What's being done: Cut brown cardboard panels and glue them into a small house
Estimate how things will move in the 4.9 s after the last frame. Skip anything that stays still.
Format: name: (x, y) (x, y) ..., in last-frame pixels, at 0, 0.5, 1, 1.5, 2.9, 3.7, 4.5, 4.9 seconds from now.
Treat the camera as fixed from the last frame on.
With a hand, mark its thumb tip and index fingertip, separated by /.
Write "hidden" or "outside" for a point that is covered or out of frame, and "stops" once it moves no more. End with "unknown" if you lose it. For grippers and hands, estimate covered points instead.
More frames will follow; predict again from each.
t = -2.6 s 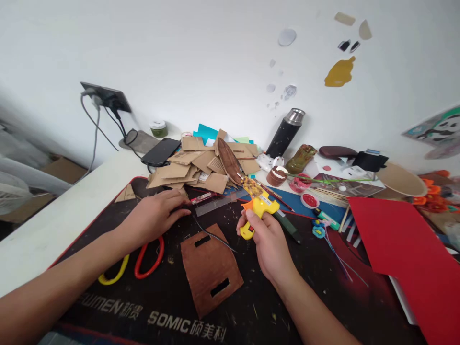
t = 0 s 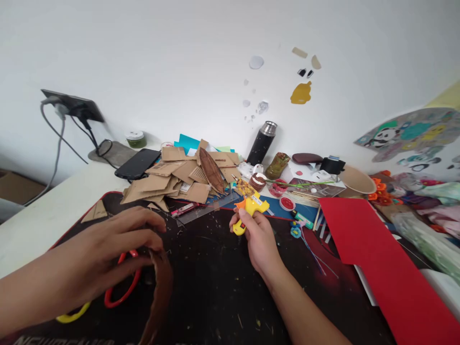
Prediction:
yellow hot glue gun: (252, 204) (241, 209) (246, 208) (244, 210) (247, 209) (248, 209) (232, 221) (236, 202)
brown cardboard panel with two slots: (161, 292) (203, 227) (209, 219) (207, 223) (204, 211) (179, 182) (182, 180) (175, 179)
left hand: (146, 247)/(161, 250) (174, 200)/(182, 204) (185, 191)/(183, 192) (186, 195)/(180, 190) (195, 208)/(191, 214) (178, 185)/(178, 191) (183, 189)/(183, 198) (179, 187)/(180, 194)
right hand: (239, 207)/(234, 215) (230, 215)/(223, 227) (240, 213)/(228, 218) (240, 214)/(228, 225) (230, 215)/(228, 223) (248, 207)/(228, 213) (235, 217)/(206, 227) (232, 198)/(213, 210)

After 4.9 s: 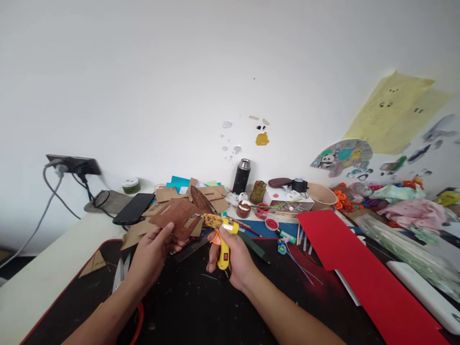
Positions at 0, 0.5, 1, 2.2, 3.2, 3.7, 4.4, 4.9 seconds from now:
yellow hot glue gun: (225, 228) (220, 242) stops
right hand: (222, 225)/(207, 239) (213, 243)/(209, 261) (209, 249)/(208, 268) (208, 249)/(210, 272) (210, 247)/(214, 272) stops

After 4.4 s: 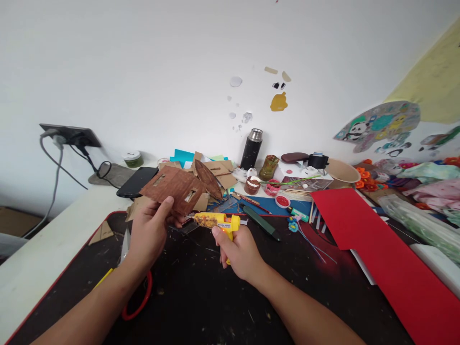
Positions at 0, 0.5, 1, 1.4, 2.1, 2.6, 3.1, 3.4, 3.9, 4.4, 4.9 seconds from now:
right hand: (214, 226)/(219, 250) (216, 224)/(221, 249) (216, 222)/(221, 248) (216, 223)/(221, 248) (215, 223)/(221, 248) (216, 221)/(222, 247) (216, 221)/(223, 247) (216, 221)/(222, 247) (217, 221)/(223, 248) (218, 220)/(223, 246) (219, 218)/(224, 243)

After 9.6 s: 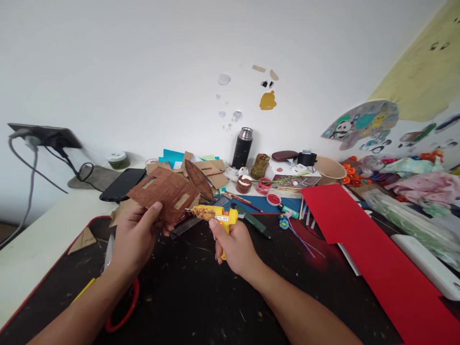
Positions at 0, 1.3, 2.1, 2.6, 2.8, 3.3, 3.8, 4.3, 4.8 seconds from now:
yellow hot glue gun: (221, 216) (224, 213) (226, 212) (227, 211) (227, 211) (224, 214) (228, 210) stops
right hand: (210, 218)/(216, 245) (211, 215)/(218, 242) (215, 213)/(219, 237) (215, 213)/(220, 238) (216, 212)/(220, 238) (213, 216)/(220, 245) (216, 212)/(222, 240) (216, 211)/(221, 238) (217, 211)/(218, 233)

